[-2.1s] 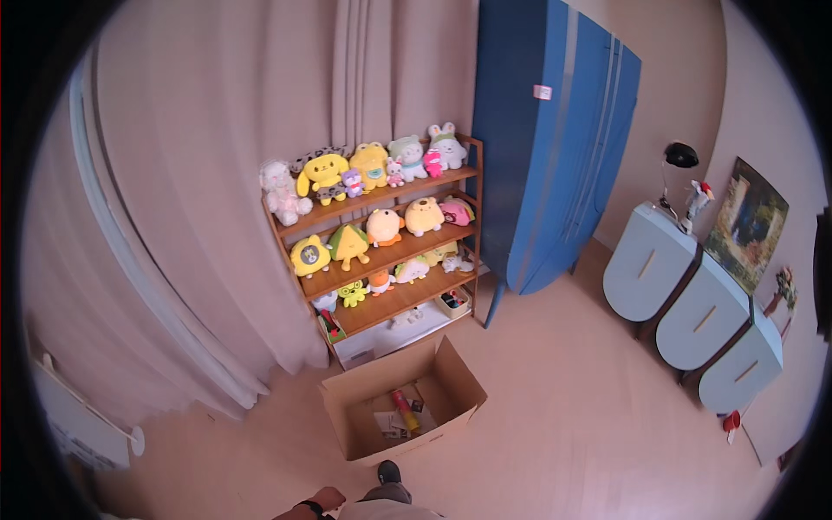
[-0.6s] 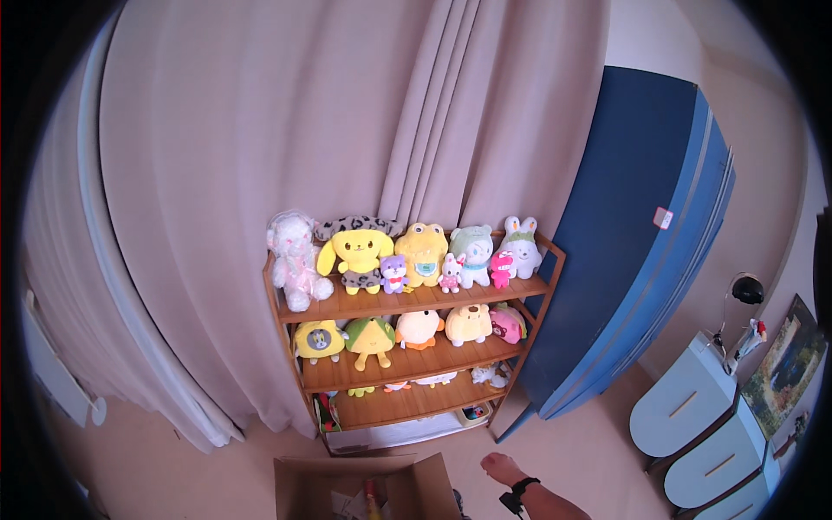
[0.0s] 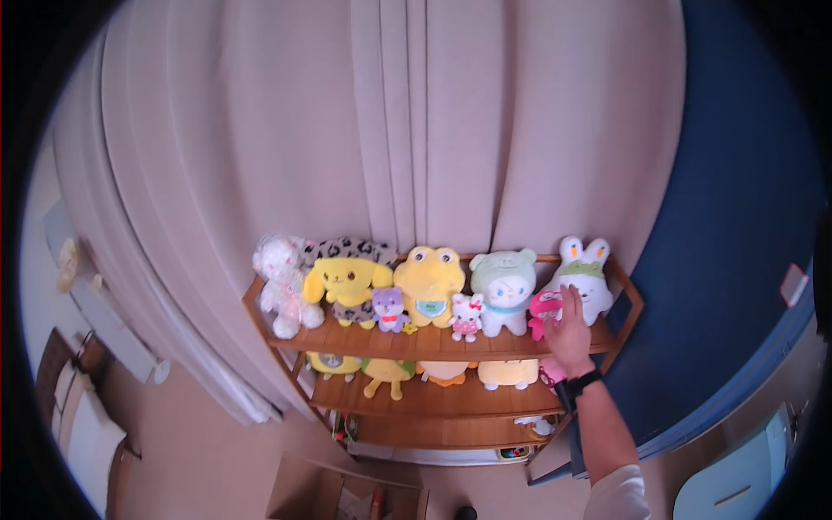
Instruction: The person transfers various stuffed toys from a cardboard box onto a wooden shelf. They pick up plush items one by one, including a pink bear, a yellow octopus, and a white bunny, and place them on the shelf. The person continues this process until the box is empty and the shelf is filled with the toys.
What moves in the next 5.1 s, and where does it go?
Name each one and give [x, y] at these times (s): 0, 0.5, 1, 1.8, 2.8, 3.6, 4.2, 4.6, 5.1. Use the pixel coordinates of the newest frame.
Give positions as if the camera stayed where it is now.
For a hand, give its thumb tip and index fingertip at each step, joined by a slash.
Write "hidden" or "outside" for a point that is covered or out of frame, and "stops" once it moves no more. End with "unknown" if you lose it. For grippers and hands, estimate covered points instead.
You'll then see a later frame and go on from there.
small bright pink plush: [542, 313] [542, 353] [376, 491] [326, 484] stops
small Hello Kitty plush: [465, 316] [465, 316] [465, 316] [401, 423] [318, 506] stops
pale green hooded bear plush: [503, 291] [503, 291] [503, 291] [503, 291] [458, 403] [336, 496] stops
yellow frog plush with bib: [429, 286] [429, 286] [429, 286] [429, 286] [429, 286] [432, 287] [416, 392] outside outside
small purple plush: [389, 309] [389, 309] [389, 309] [389, 309] [389, 309] [389, 309] [389, 309] [396, 308] [398, 423]
right hand: [550, 321]/[564, 292] [556, 364]/[557, 358] [406, 460]/[404, 446] [408, 425]/[403, 396] [459, 396]/[452, 370] [442, 301]/[454, 278] [439, 385]/[440, 364] [393, 322]/[397, 293] [382, 394]/[376, 367]

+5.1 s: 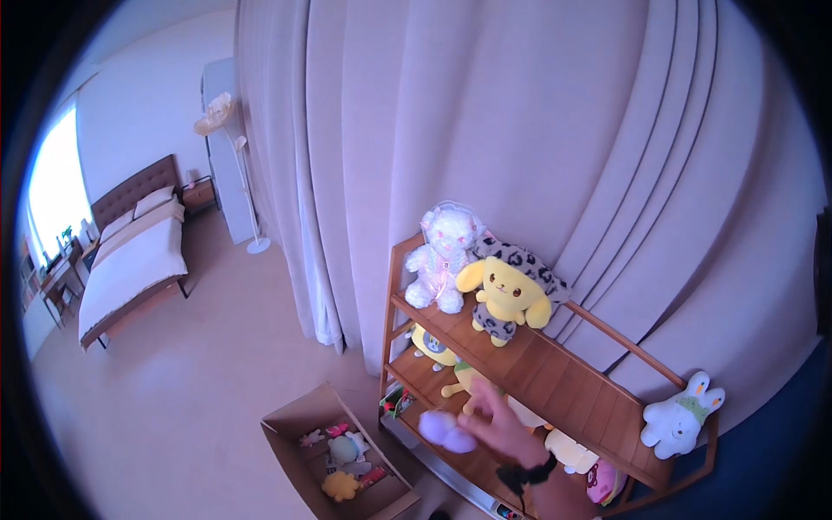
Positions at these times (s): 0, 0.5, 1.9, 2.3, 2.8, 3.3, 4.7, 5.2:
small purple plush: [446, 432] [349, 469] [349, 469] hidden hidden hidden hidden hidden
yellow dog plush with leopard hat: [510, 292] [499, 309] [354, 506] stops
white rabbit plush with green cap: [680, 417] [680, 417] [657, 445] [644, 443] [378, 458] [305, 435] stops
fluffy white and pink lamb plush: [443, 257] [443, 257] [443, 257] [443, 257] [443, 257] [447, 264] [359, 467] [359, 467]
left hand: outside outside outside outside outside [323, 518]/outside outside outside
right hand: [469, 414]/[479, 384] [519, 303]/[540, 278] [656, 433]/[675, 408] [646, 427]/[665, 415] [427, 431]/[447, 397] [461, 230]/[481, 213] [477, 383]/[495, 368] [481, 394]/[488, 383]

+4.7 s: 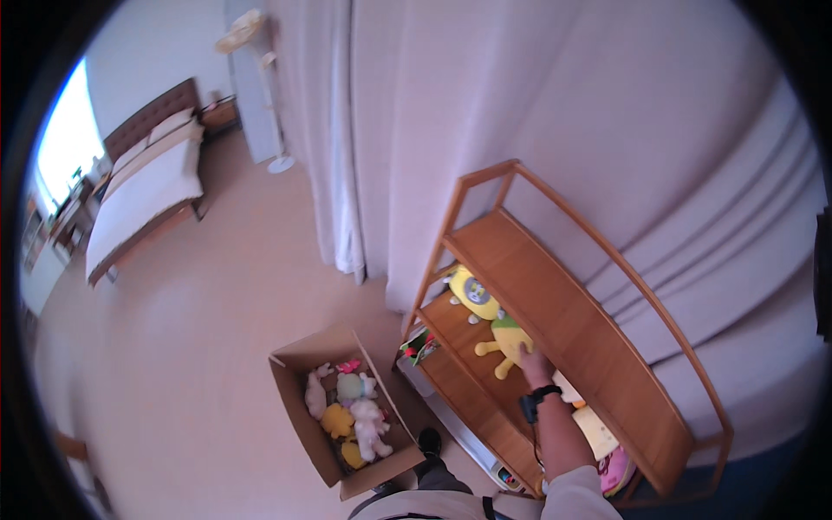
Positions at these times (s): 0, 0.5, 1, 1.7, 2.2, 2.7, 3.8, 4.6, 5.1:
green and yellow triangular plush: [510, 342] [499, 348] [362, 419] [331, 391] stops
round peach and orange plush: [567, 389] [567, 389] [567, 389] [502, 397] [344, 443] [344, 443] [344, 443] [344, 443] hidden
round yellow plush with gray face: [474, 292] [474, 292] [474, 292] [474, 292] [474, 292] [461, 348] [321, 412] stops
tan bread-shaped plush: [594, 432] [594, 432] [594, 432] [594, 432] [594, 432] [594, 432] [563, 433] [352, 450] [352, 450]
round pink plush with yellow stripe: [616, 469] [616, 469] [616, 469] [616, 469] [616, 469] [616, 469] [616, 469] [610, 462] [589, 460]
left hand: outside outside [325, 517]/[326, 516] [320, 515]/[323, 515] outside outside outside outside outside
right hand: [515, 346]/[535, 331] [516, 357]/[525, 346] [476, 377]/[482, 370] [509, 395]/[525, 384] [492, 323]/[510, 313] [468, 373]/[469, 376] [579, 437]/[590, 430] [600, 462]/[628, 455] [579, 466]/[602, 454]

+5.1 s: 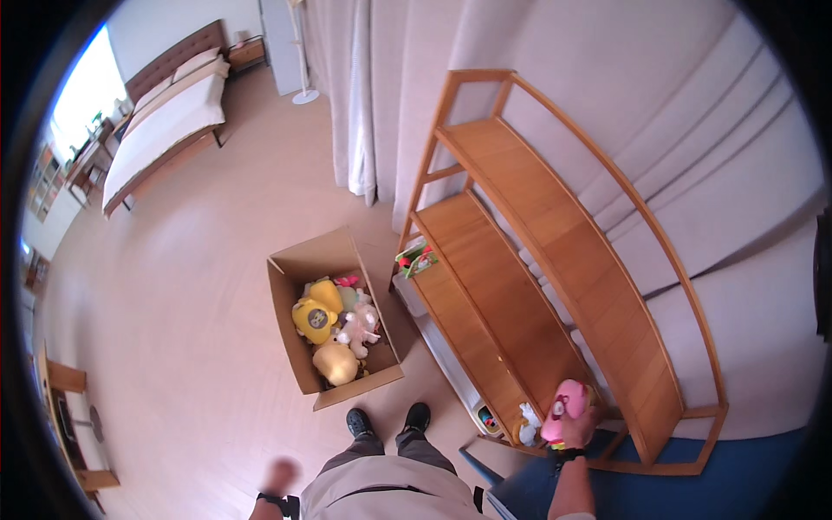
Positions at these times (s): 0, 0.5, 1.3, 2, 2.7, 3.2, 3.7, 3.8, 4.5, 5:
round pink plush with yellow stripe: [572, 407] [346, 326] [324, 328] stops
orange and white duck plush: hidden [474, 322] [481, 313] [486, 308] [405, 326] [413, 289] [410, 282] [411, 280] [400, 345] [400, 345]
open cardboard box: [333, 318] [333, 318] [333, 318] [333, 318] [333, 318] [333, 318] [333, 318] [333, 318] [339, 311] [360, 309]
left hand: [294, 465]/[296, 466] [323, 470]/[320, 468] [323, 503]/[319, 504] [302, 372]/[285, 364] [301, 371]/[287, 362] [295, 372]/[286, 362] [292, 373]/[285, 362] [293, 373]/[286, 362] [302, 373]/[298, 360] [319, 367]/[316, 355]
right hand: [561, 410]/[587, 403] [422, 400]/[436, 397] [433, 499]/[435, 501] [485, 318]/[506, 307] [429, 329]/[442, 310] [420, 304]/[441, 285] [410, 289]/[419, 275] [407, 291]/[422, 275] [398, 333]/[404, 335] [430, 317]/[434, 319]

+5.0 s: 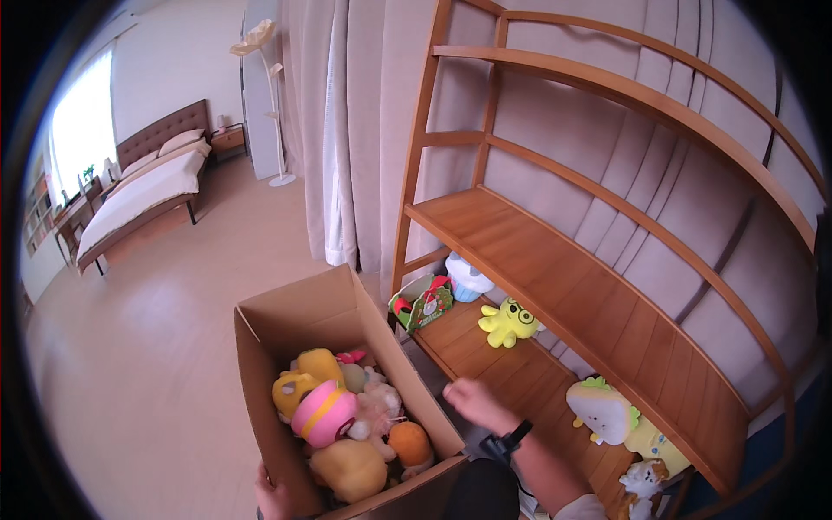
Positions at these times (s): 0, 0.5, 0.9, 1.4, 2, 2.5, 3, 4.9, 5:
yellow octopus plush with glasses: [508, 322] [508, 322] [507, 335] [395, 452] stops
blue and gray cupcake plush: [467, 277] [467, 277] [467, 277] [467, 277] [480, 289] [375, 348] [351, 349] stops
sandwich plush with lettuce trim: [602, 409] [602, 409] [602, 409] [602, 409] [602, 409] [602, 409] [588, 404] [448, 328] [446, 331]
open cardboard box: [341, 396] [330, 402] [340, 398] [342, 394] [340, 399] [331, 399] [323, 399] [345, 395] [342, 397]
left hand: [278, 479]/[272, 461] [276, 483]/[266, 464] [279, 480]/[268, 462] [279, 481]/[266, 460] [279, 489]/[264, 466] [268, 489]/[256, 469] [265, 487]/[255, 464] [282, 479]/[270, 461] [280, 480]/[268, 461]
right hand: [453, 386]/[459, 390] [531, 317]/[531, 325] [538, 333]/[531, 336] [484, 296]/[489, 292] [488, 304]/[492, 303] [478, 367]/[485, 347] [596, 428]/[618, 409] [470, 343]/[480, 340] [470, 345]/[479, 340]

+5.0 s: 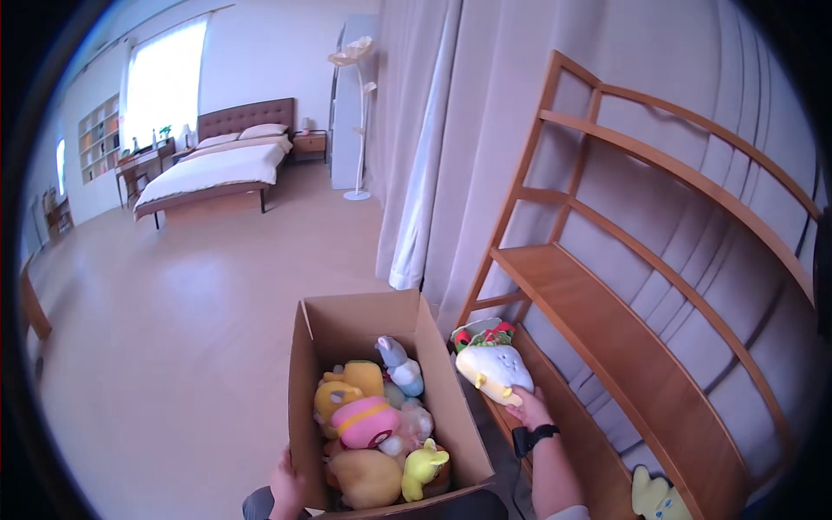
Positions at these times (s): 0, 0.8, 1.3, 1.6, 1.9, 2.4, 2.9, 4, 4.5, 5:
sandwich plush with lettuce trim: [494, 370] [339, 354] stops
pale yellow lightning bolt plush: [658, 497] [658, 497] [641, 478] [559, 450] [450, 452] [395, 463] stops
open cardboard box: [381, 408] [387, 403] [378, 403] [385, 410] [377, 406] [383, 415] [380, 413] [377, 410] [385, 421] [387, 424]
left hand: [299, 468]/[292, 448] [298, 468]/[293, 444] [281, 471]/[273, 451] [297, 467]/[296, 443] [289, 468]/[280, 447] [286, 471]/[283, 446] [298, 469]/[293, 446] [298, 469]/[295, 454] [314, 488]/[310, 478] [322, 497]/[313, 482]
right hand: [516, 386]/[524, 384] [644, 478]/[657, 469] [653, 506]/[668, 496] [562, 486]/[584, 467] [497, 442]/[509, 416] [619, 518]/[643, 502] [584, 489]/[602, 471] [479, 450]/[487, 446] [495, 448]/[502, 445] [500, 454]/[507, 449]

